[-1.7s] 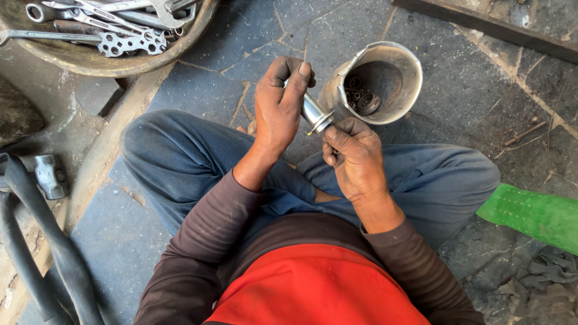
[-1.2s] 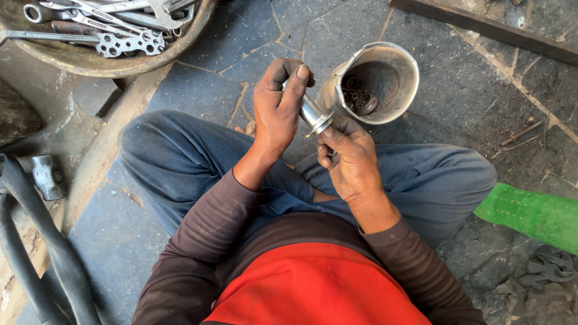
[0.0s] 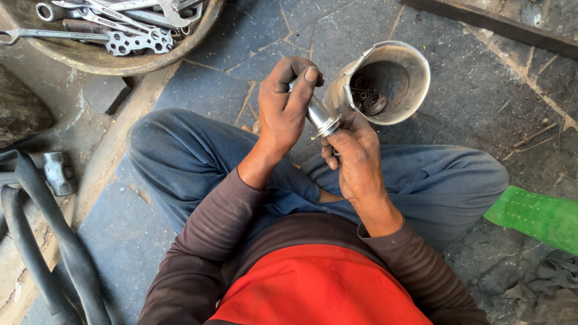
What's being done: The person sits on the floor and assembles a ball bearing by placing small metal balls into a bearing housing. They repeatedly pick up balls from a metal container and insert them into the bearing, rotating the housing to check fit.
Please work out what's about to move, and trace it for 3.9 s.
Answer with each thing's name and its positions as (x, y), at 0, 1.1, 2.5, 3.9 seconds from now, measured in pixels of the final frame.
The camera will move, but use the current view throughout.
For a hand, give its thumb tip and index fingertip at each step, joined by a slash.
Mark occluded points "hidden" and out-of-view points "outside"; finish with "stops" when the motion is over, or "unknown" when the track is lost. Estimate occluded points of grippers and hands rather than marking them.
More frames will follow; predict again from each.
silver bicycle hub (bearing housing): (319, 115) (304, 100) (306, 102) (312, 111)
left hand: (311, 71)/(315, 78) (289, 50)/(302, 65) (291, 52)/(303, 66) (311, 66)/(312, 83)
right hand: (333, 130)/(332, 123) (356, 131)/(331, 110) (344, 133)/(335, 122) (320, 125)/(318, 124)

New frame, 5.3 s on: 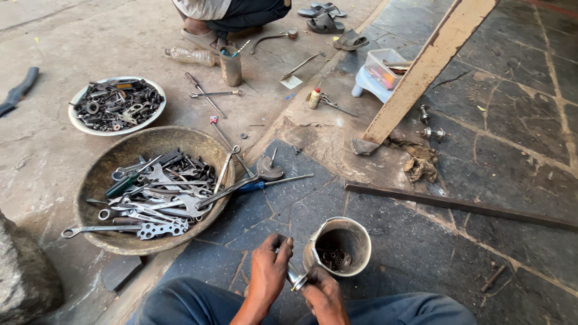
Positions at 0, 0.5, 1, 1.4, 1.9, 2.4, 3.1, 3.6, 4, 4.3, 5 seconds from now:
silver bicycle hub (bearing housing): (295, 275) (288, 267) (286, 267) (287, 268) (285, 269) (281, 265) (279, 262) (278, 263) (275, 261) (273, 266) (291, 266)
left hand: (289, 240)/(287, 247) (279, 234)/(281, 243) (277, 233)/(280, 242) (279, 234)/(281, 245) (277, 234)/(279, 245) (273, 234)/(276, 244) (270, 227)/(277, 238) (269, 229)/(276, 240) (271, 229)/(280, 240) (277, 232)/(287, 245) (282, 239)/(288, 246)
right hand: (305, 286)/(303, 285) (302, 280)/(296, 278) (299, 284)/(292, 278) (298, 281)/(294, 281) (301, 277)/(291, 280) (298, 292)/(292, 288) (317, 284)/(304, 272) (312, 294)/(307, 277) (312, 283)/(308, 285) (307, 294)/(304, 288) (315, 277)/(315, 274)

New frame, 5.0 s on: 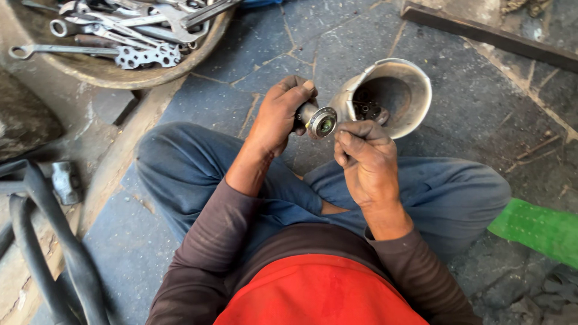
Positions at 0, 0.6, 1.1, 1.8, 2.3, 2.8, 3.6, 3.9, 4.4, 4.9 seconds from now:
silver bicycle hub (bearing housing): (316, 118) (323, 125) (322, 132) (313, 118) (307, 111) (309, 114) (309, 115) (298, 111) (298, 126) (326, 120)
left hand: (308, 83)/(314, 93) (315, 89)/(308, 94) (316, 90)/(312, 97) (302, 76)/(310, 94) (295, 72)/(304, 89) (297, 72)/(307, 91) (299, 74)/(311, 93) (301, 75)/(314, 95) (311, 81)/(319, 103) (317, 87)/(321, 100)
right hand: (347, 136)/(347, 132) (342, 137)/(350, 133) (338, 144)/(344, 131) (367, 128)/(340, 125) (354, 145)/(342, 123) (363, 134)/(347, 128) (351, 140)/(347, 138) (344, 147)/(335, 138) (343, 146)/(339, 135) (357, 131)/(359, 125)

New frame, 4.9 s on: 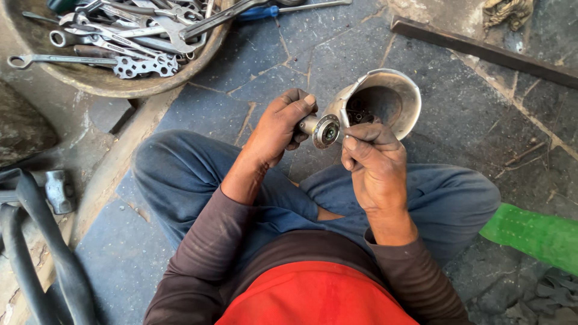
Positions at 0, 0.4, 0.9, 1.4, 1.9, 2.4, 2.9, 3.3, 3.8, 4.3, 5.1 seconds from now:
silver bicycle hub (bearing housing): (320, 128) (325, 128) (327, 129) (333, 131) (329, 131) (324, 132) (325, 139) (317, 126) (311, 119) (310, 119) (305, 116)
dented metal container: (377, 108) (377, 108) (377, 108) (377, 108) (377, 108) (377, 108) (377, 108) (377, 108) (377, 108) (377, 108) (357, 144)
handful of steel balls with a nut: hidden hidden hidden hidden hidden (364, 165) (361, 163) (359, 161) (400, 153) hidden hidden
left hand: (311, 97)/(315, 109) (315, 105)/(319, 108) (322, 106)/(319, 113) (325, 111)/(323, 117) (322, 107)/(323, 113) (315, 102)/(317, 118) (317, 108)/(318, 122) (303, 96)/(311, 113) (297, 93)/(305, 108) (296, 92)/(302, 110) (284, 90)/(306, 97)
right hand: (350, 139)/(352, 132) (350, 133)/(355, 131) (348, 133)/(352, 132) (354, 132)/(356, 131) (356, 132)/(353, 127) (365, 141)/(357, 135) (356, 147)/(355, 136) (394, 136)/(356, 126) (447, 125)/(403, 121) (474, 110)/(438, 87) (373, 158)/(383, 140)

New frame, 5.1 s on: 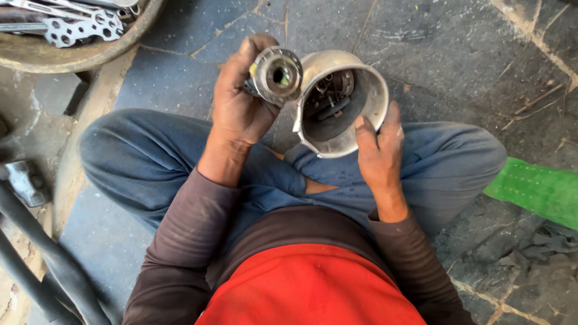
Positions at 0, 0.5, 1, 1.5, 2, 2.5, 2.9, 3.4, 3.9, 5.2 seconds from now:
silver bicycle hub (bearing housing): (275, 75) (257, 74) (249, 51) (238, 38) (237, 30) (239, 27) (258, 38) (251, 37) (240, 36) (245, 56)
dented metal container: (340, 104) (315, 107) (324, 77) (318, 50) (312, 48) (311, 47) (326, 52) (317, 53) (312, 60) (306, 61)
left hand: (243, 44)/(273, 51) (238, 41)/(264, 51) (232, 19)/(258, 31) (229, 18)/(259, 25) (224, 9)/(249, 4) (235, 12)/(250, 9) (240, 12)/(264, 16) (231, 11)/(256, 9) (210, 15)/(236, 7) (211, 24)/(234, 33)
right hand: (361, 119)/(372, 96) (343, 92)/(340, 66) (349, 73)/(361, 35) (328, 74)/(311, 42) (297, 48)/(297, 52) (283, 37)/(283, 40) (299, 51)/(298, 51) (305, 51)/(307, 49) (314, 54)/(313, 46) (355, 55)/(344, 47)

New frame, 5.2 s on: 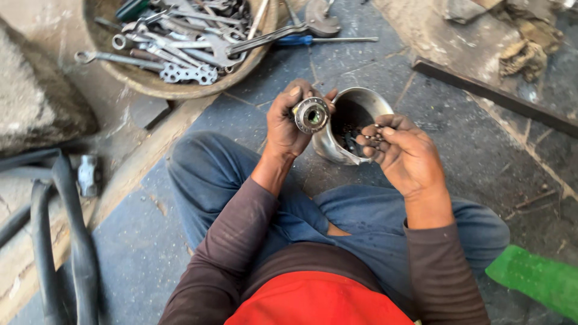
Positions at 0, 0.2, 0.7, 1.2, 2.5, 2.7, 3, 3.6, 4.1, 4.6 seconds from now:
silver bicycle hub (bearing housing): (311, 114) (295, 122) (312, 121) (320, 128) (303, 127) (308, 121) (323, 117) (333, 118) (335, 123) (338, 132)
handful of small steel balls: (376, 137) (382, 138) (383, 136) (389, 135) (379, 138) (378, 134) (376, 137) hidden hidden hidden
left hand: (295, 89)/(307, 97) (290, 89)/(302, 105) (303, 91)/(312, 108) (306, 95)/(319, 109) (301, 96)/(314, 113) (303, 92)/(314, 110) (307, 88)/(322, 103) (312, 89)/(325, 107) (318, 91)/(329, 111) (325, 100)/(331, 119)
right hand: (390, 129)/(382, 122) (398, 125)/(389, 123) (392, 130)/(387, 115) (406, 118)/(392, 121) (387, 123)/(386, 118) (386, 126)/(387, 117) (383, 124)/(383, 116) (359, 116)/(364, 110) (358, 125)/(369, 120) (358, 135)/(361, 117)

